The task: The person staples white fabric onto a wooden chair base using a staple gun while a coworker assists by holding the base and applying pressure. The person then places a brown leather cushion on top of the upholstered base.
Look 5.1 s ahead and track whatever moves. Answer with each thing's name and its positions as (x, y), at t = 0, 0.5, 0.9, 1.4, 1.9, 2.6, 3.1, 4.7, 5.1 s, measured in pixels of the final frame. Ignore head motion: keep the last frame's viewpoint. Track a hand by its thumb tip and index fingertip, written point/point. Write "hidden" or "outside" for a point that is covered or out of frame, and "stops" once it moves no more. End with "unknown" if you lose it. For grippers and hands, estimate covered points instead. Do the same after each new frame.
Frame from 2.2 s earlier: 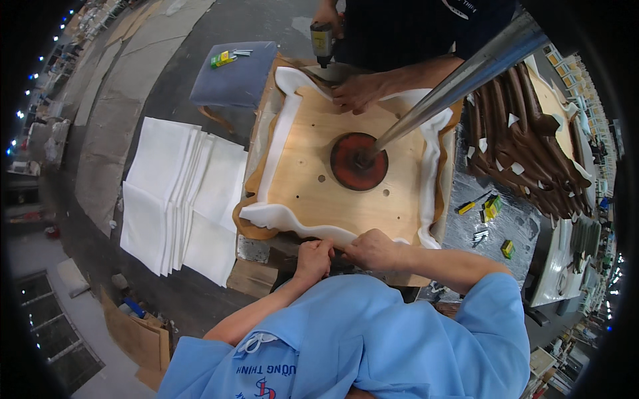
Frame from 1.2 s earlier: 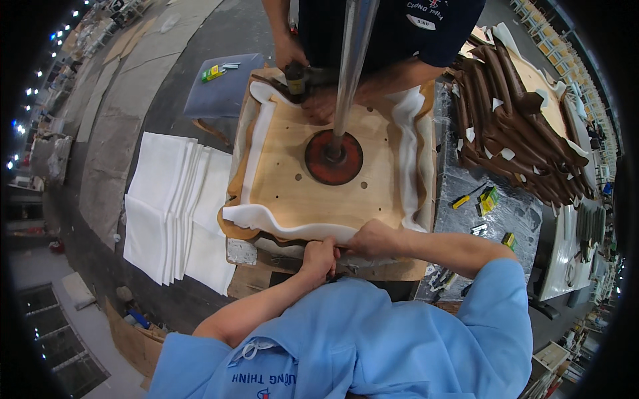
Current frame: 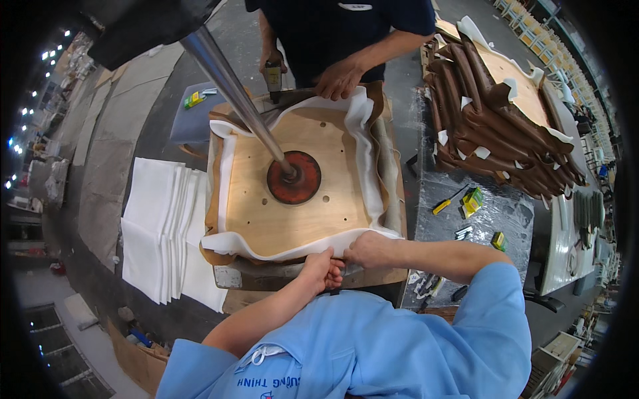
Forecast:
grey pneumatic staple gun: hidden (449, 276) (449, 276) (437, 276) (436, 291) (377, 309) (367, 281) (349, 274) (349, 271)
wooden chair seat with white padding and brown leather: (294, 182) (303, 184) (307, 191) (303, 191) (295, 190) (299, 184) (301, 186) (291, 192) (294, 187)
left hand: (330, 246)/(341, 264) (326, 245)/(329, 261) (316, 272)/(318, 256) (302, 281)/(300, 264) (321, 266)/(321, 258) (346, 250)/(344, 242) (342, 254)/(342, 243) (280, 267)/(281, 260) (271, 265)/(270, 256)
right hand: (354, 261)/(354, 257) (353, 252)/(357, 250) (467, 280)/(463, 282) (433, 281)/(439, 282) (428, 286)/(439, 285) (365, 307)/(375, 295) (358, 283)/(362, 280) (339, 280)/(355, 259) (338, 276)/(353, 256)

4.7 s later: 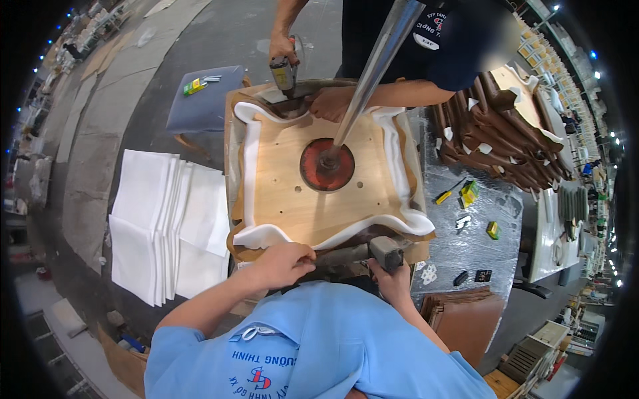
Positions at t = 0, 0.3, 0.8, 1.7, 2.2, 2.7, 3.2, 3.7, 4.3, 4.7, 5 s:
grey pneumatic staple gun: (383, 254) (385, 251) (384, 252) (333, 261) (331, 260) (347, 273) (398, 247) (392, 230) (389, 239) (388, 235) (385, 242)
left hand: (315, 253)/(314, 245) (298, 253)/(297, 243) (298, 251)/(292, 243) (308, 242)/(300, 241) (311, 240)/(303, 241) (326, 234)/(322, 230) (367, 235)/(361, 227) (368, 231)/(365, 227) (364, 234)/(360, 230) stops
right hand: (370, 262)/(383, 241) (369, 259)/(381, 238) (369, 259)/(384, 240) (312, 266)/(321, 263) (310, 264)/(323, 258) (329, 276)/(346, 258) (383, 248)/(387, 249) (379, 239)/(385, 238) (374, 246)/(381, 241) (373, 243)/(381, 236) (369, 251)/(378, 244)

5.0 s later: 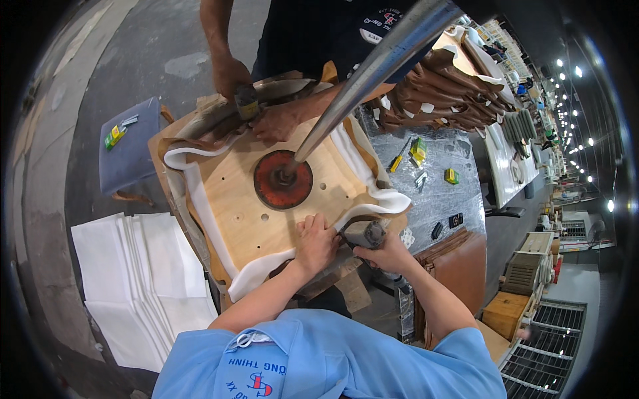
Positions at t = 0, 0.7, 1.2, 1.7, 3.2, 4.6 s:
grey pneumatic staple gun: (365, 236) (360, 239) (358, 244) (358, 247) (347, 250) (339, 262)
left hand: (338, 239)/(334, 236) (334, 243)/(329, 242) (332, 247)/(326, 245) (327, 251)/(319, 247) (319, 257)/(312, 252) (309, 259)/(304, 255)
right hand: (355, 252)/(359, 240) (350, 255)/(354, 241) (347, 259)/(351, 245) (346, 261)/(348, 247) (335, 266)/(340, 242) (325, 278)/(329, 255)

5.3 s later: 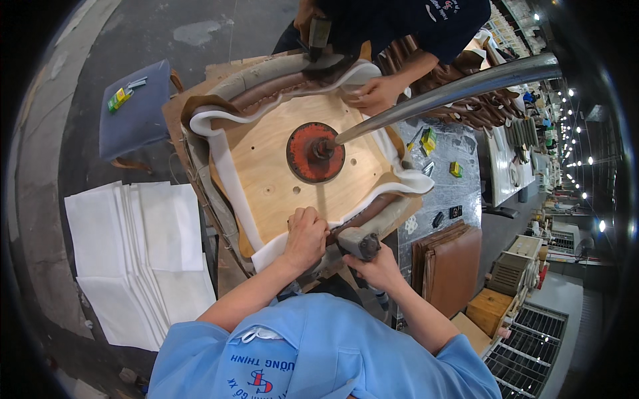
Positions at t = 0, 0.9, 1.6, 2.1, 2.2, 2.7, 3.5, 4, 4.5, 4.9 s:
grey pneumatic staple gun: (357, 244) (356, 248) (348, 258) (369, 254) (373, 270) (364, 257) (369, 268) (374, 253) (379, 230) (381, 233)
left hand: (326, 234)/(326, 230) (326, 231)/(322, 217) (218, 221)/(213, 222) (264, 260)/(250, 246) (278, 269)/(270, 256) (278, 236)/(277, 225) (339, 237)/(337, 232) (346, 229)/(341, 227) (354, 224)/(351, 224) (356, 217)/(350, 214)
right hand: (345, 260)/(350, 236) (341, 262)/(348, 238) (333, 268)/(343, 241) (355, 263)/(371, 237) (358, 281)/(369, 254) (349, 266)/(360, 246) (356, 274)/(371, 251) (360, 259)/(365, 249) (365, 237)/(369, 238) (365, 243)/(370, 237)

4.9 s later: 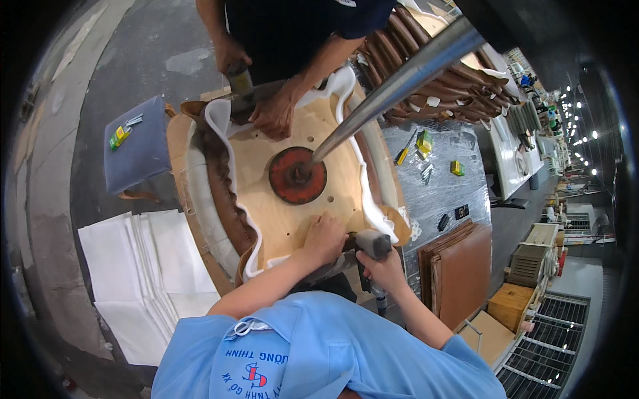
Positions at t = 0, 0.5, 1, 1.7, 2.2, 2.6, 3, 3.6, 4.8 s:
grey pneumatic staple gun: (372, 245) (369, 250) (346, 272) (333, 255) (367, 269) (376, 239) (371, 229) (368, 230) (359, 234)
left hand: (345, 232)/(340, 229) (302, 263)/(296, 254) (306, 256)/(301, 255) (310, 252)/(306, 254) (343, 242)/(335, 230) (345, 234)/(341, 228) (347, 233)/(344, 227) (344, 237)/(338, 231) (332, 243)/(327, 235)
right hand: (357, 257)/(363, 250) (354, 259)/(366, 238) (333, 280)/(339, 270) (317, 267)/(326, 263) (351, 275)/(356, 269) (361, 246)/(364, 247) (359, 240)/(365, 237) (355, 241)/(362, 240) (344, 247)/(352, 242)

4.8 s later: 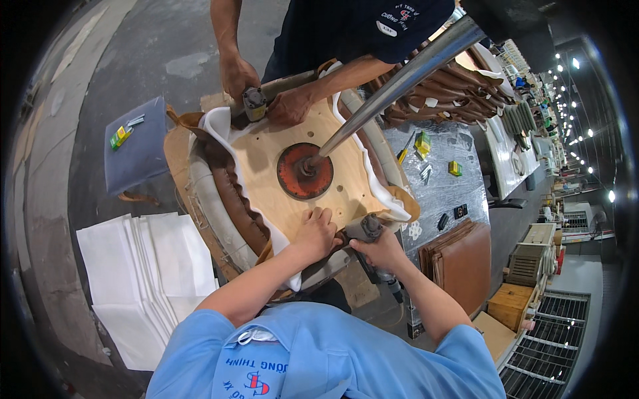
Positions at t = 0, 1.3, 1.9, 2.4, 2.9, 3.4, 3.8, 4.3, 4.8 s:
grey pneumatic staple gun: (364, 230) (354, 244) (354, 242) (358, 246) (350, 243) (368, 260) (360, 235) (366, 236) (359, 233)
left hand: (337, 240)/(331, 233) (332, 241)/(328, 236) (320, 227)/(319, 225) (330, 244)/(328, 239) (327, 230)/(327, 228) (307, 285)/(312, 275) (343, 282)/(344, 253) (345, 265)/(341, 237) (342, 266)/(339, 243)
right hand: (350, 243)/(357, 239) (342, 257)/(350, 254) (340, 256)/(348, 254) (343, 259)/(351, 261) (336, 258)/(343, 257) (353, 268)/(357, 265) (348, 246)/(356, 246) (351, 247)/(357, 248) (345, 247)/(351, 245)

